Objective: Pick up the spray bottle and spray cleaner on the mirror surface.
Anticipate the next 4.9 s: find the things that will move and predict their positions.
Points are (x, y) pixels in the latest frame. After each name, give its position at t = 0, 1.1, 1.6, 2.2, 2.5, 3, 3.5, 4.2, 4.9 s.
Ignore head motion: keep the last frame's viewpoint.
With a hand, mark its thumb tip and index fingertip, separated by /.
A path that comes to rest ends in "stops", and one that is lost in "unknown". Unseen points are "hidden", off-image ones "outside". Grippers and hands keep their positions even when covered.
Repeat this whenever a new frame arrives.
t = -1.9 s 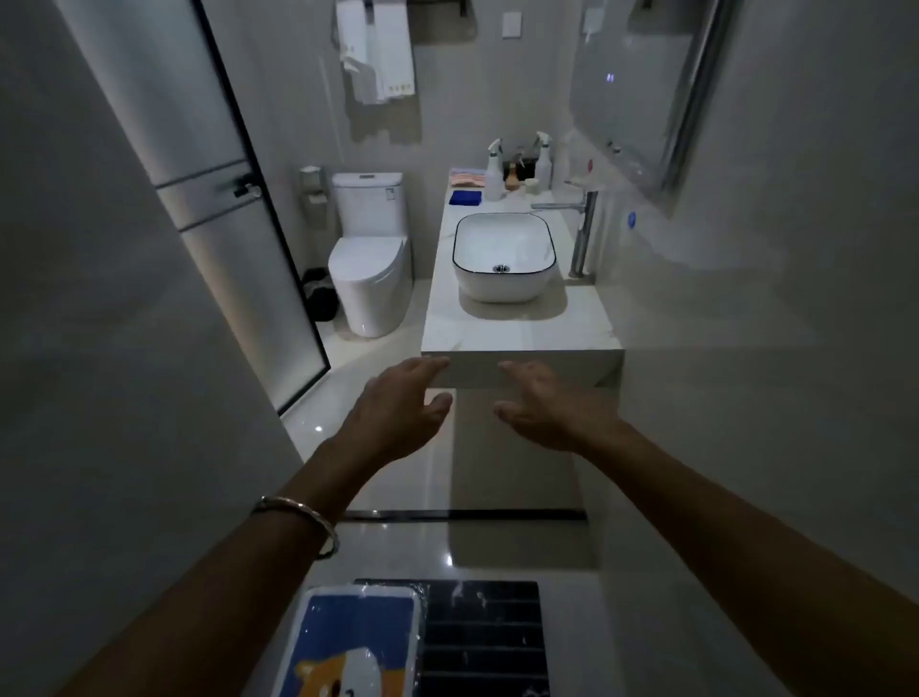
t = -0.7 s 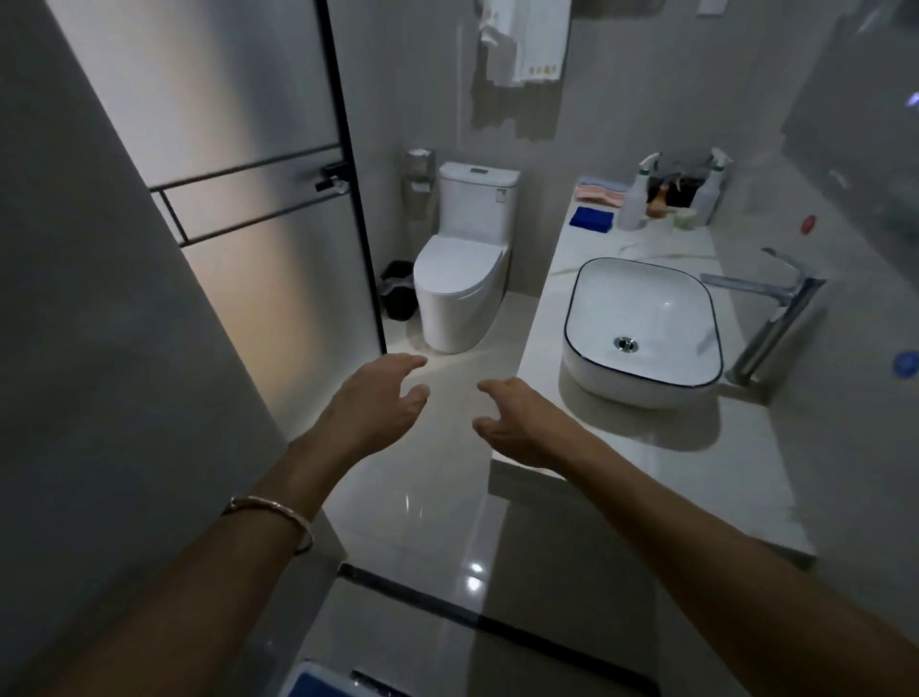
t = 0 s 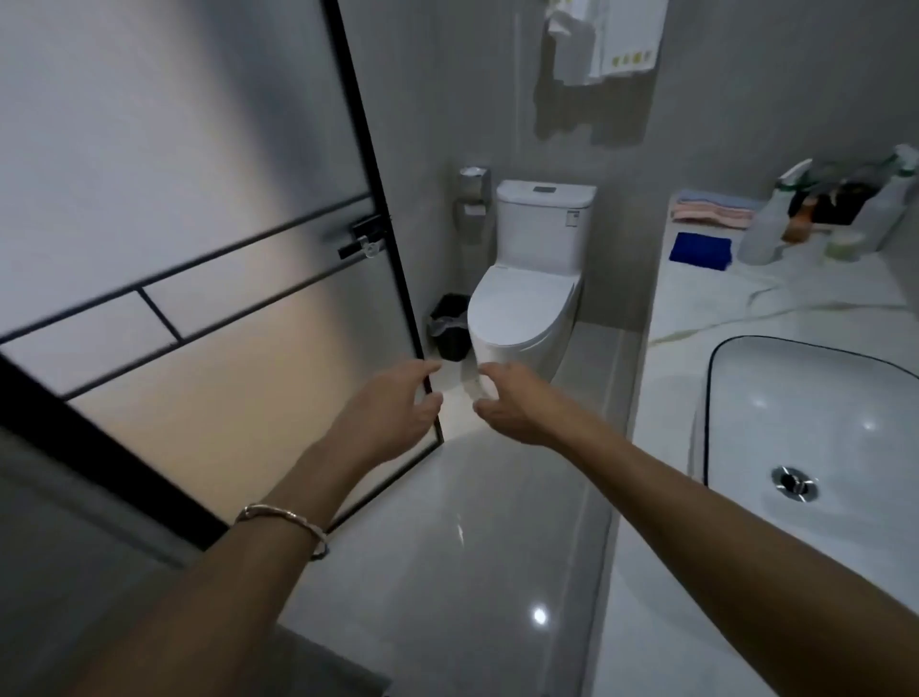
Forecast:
white spray bottle with green nozzle: (768, 223) (768, 223) (768, 223) (768, 223) (776, 225) (801, 224) outside outside outside
left hand: (442, 388)/(441, 354) (606, 203)/(623, 185) (678, 175)/(692, 163) (778, 175)/(792, 170) (792, 166)/(790, 168) (840, 144)/(822, 159) outside outside outside
right hand: (477, 396)/(477, 359) (625, 214)/(648, 197) (697, 185)/(709, 180) (792, 202)/(818, 202) (777, 189)/(800, 191) (807, 174)/(847, 174) outside outside outside

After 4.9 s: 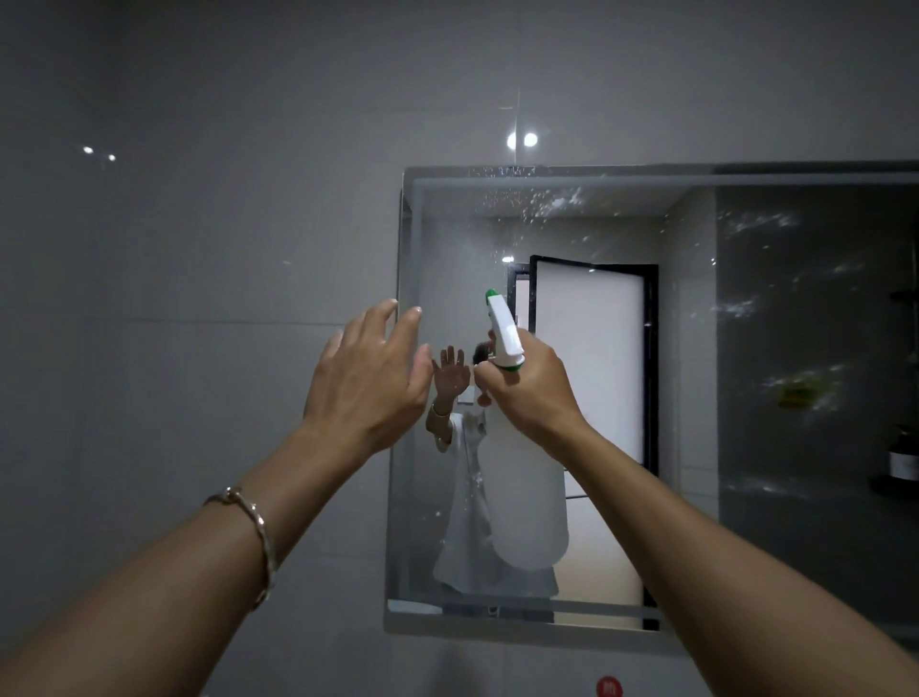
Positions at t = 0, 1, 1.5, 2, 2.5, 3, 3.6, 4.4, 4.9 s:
white spray bottle with green nozzle: (523, 460) (491, 470) (598, 470) (723, 496) (765, 501) (811, 495) (775, 499) (893, 523) outside
left hand: (425, 345)/(412, 302) (397, 365)/(395, 336) (495, 358)/(484, 321) (663, 374)/(632, 332) (707, 386)/(664, 347) (731, 385)/(699, 351) (674, 398)/(648, 361) (739, 437)/(712, 387) outside
right hand: (476, 364)/(484, 361) (428, 367)/(437, 368) (563, 368)/(569, 366) (722, 383)/(725, 386) (778, 383)/(790, 380) (820, 378)/(821, 378) (780, 379)/(777, 379) (887, 388)/(895, 381) outside

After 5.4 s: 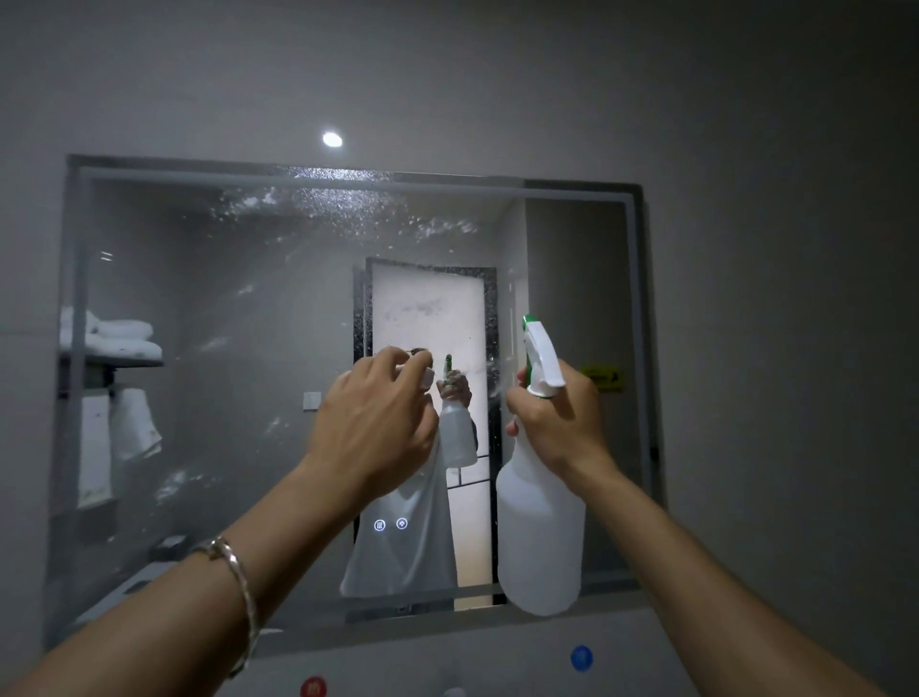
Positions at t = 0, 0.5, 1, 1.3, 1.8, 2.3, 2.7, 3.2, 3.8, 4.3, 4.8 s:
white spray bottle with green nozzle: (541, 487) (589, 505) (651, 524) (660, 549) (682, 538) (678, 484) (699, 600) outside outside outside (277, 696)
left hand: (425, 398)/(421, 367) (468, 411)/(459, 382) (514, 436)/(507, 392) (532, 457)/(528, 414) (553, 469)/(549, 431) (559, 435)/(554, 390) (569, 490)/(565, 442) (563, 584)/(554, 526) (484, 617)/(482, 562) (330, 609)/(334, 555) (177, 592)/(192, 533)
right hand: (508, 393)/(511, 391) (563, 400)/(562, 396) (628, 415)/(641, 411) (616, 437)/(619, 424) (642, 431)/(646, 415) (649, 382)/(648, 368) (652, 487)/(651, 464) (653, 584)/(649, 565) (567, 635)/(565, 616) (412, 594)/(409, 591) (262, 572)/(270, 568)

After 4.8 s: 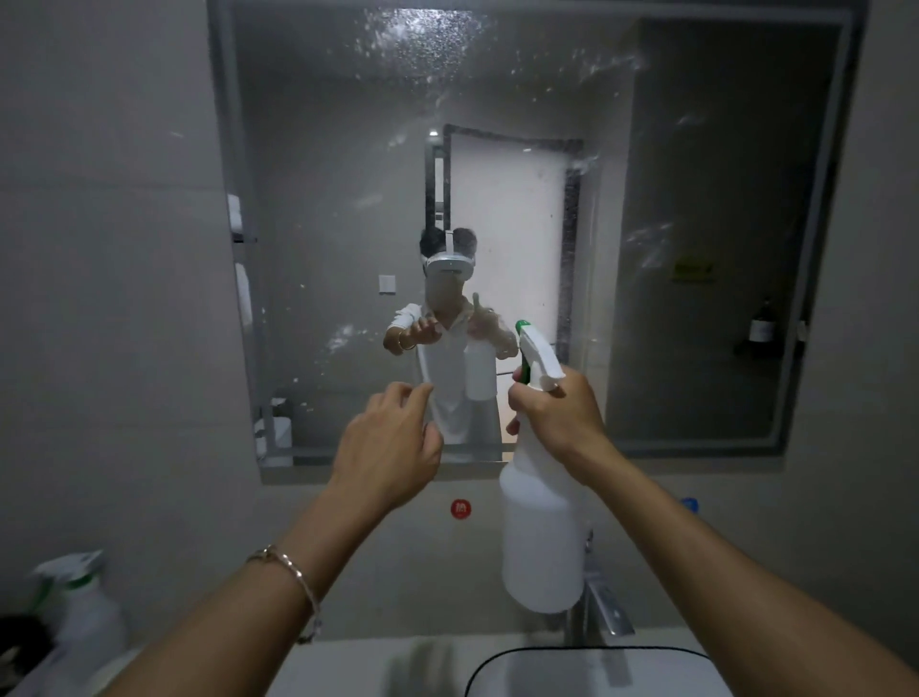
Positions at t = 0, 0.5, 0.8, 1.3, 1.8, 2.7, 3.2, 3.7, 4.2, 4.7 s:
white spray bottle with green nozzle: (541, 489) (416, 470) (344, 441) (295, 466) (321, 441) (327, 562) (343, 609) (363, 670) (429, 639) (437, 573)
left hand: (437, 408)/(431, 364) (319, 384)/(318, 339) (253, 348)/(250, 297) (199, 360)/(198, 306) (234, 363)/(235, 310) (231, 491)/(233, 444) (239, 522)/(242, 474) (246, 560)/(250, 516) (301, 538)/(306, 494) (336, 517)/(339, 471)
right hand: (510, 397)/(512, 395) (386, 352)/(381, 348) (296, 319)/(298, 320) (248, 344)/(248, 347) (281, 322)/(277, 324) (286, 468)/(287, 460) (294, 519)/(305, 510) (308, 575)/(314, 566) (383, 539)/(388, 531) (403, 488)/(411, 480)

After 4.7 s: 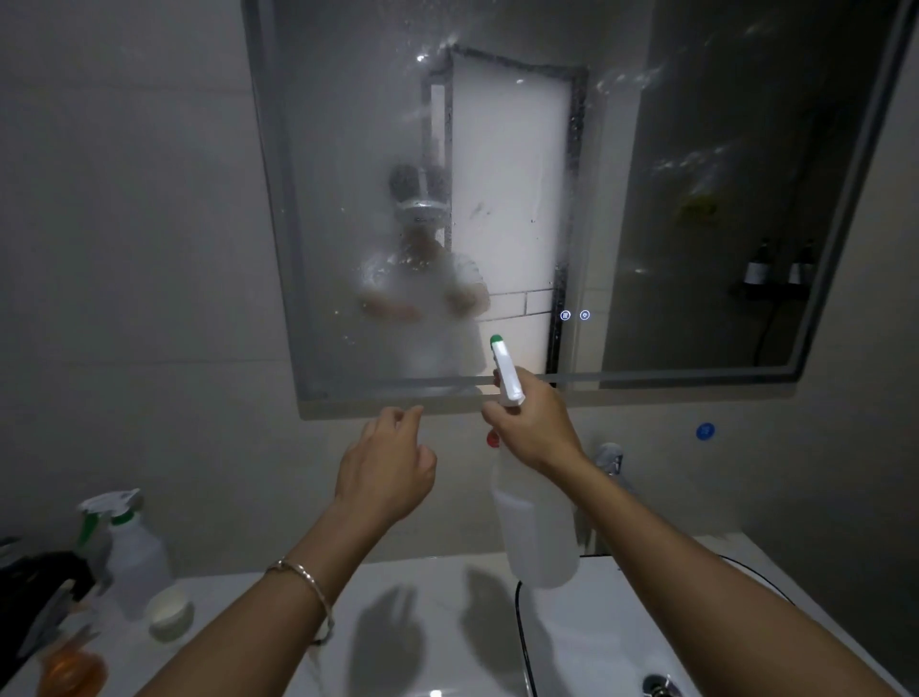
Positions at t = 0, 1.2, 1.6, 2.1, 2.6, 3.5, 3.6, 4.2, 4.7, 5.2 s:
white spray bottle with green nozzle: (530, 481) (697, 576) (808, 559) outside outside outside outside outside (836, 125) (636, 140)
left hand: (423, 436)/(416, 394) (577, 472)/(568, 434) (689, 454)/(673, 414) (838, 414)/(812, 371) (888, 395)/(858, 360) outside outside outside (760, 24)/outside (540, 7)/outside
right hand: (490, 406)/(495, 399) (647, 466)/(652, 474) (753, 456)/(751, 452) (879, 411)/(873, 406) outside outside outside outside outside outside

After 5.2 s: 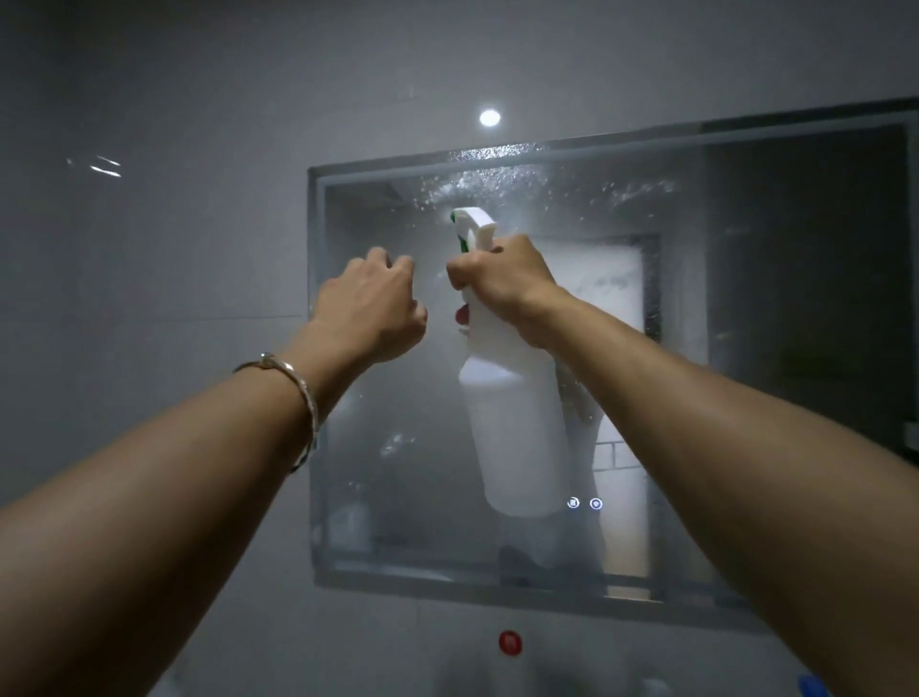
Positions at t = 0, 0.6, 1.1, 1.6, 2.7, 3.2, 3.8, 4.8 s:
white spray bottle with green nozzle: (507, 382) (382, 415) (377, 434) (490, 480) (827, 477) outside outside outside
left hand: (420, 292)/(409, 256) (270, 313)/(262, 282) (255, 343)/(253, 311) (351, 368)/(348, 332) (627, 362)/(615, 335) (775, 297)/(760, 264) (848, 191)/(824, 168) outside
right hand: (453, 279)/(460, 280) (328, 317)/(335, 317) (327, 340)/(336, 336) (430, 388)/(434, 386) (746, 353)/(755, 355) (896, 277)/(910, 267) outside outside

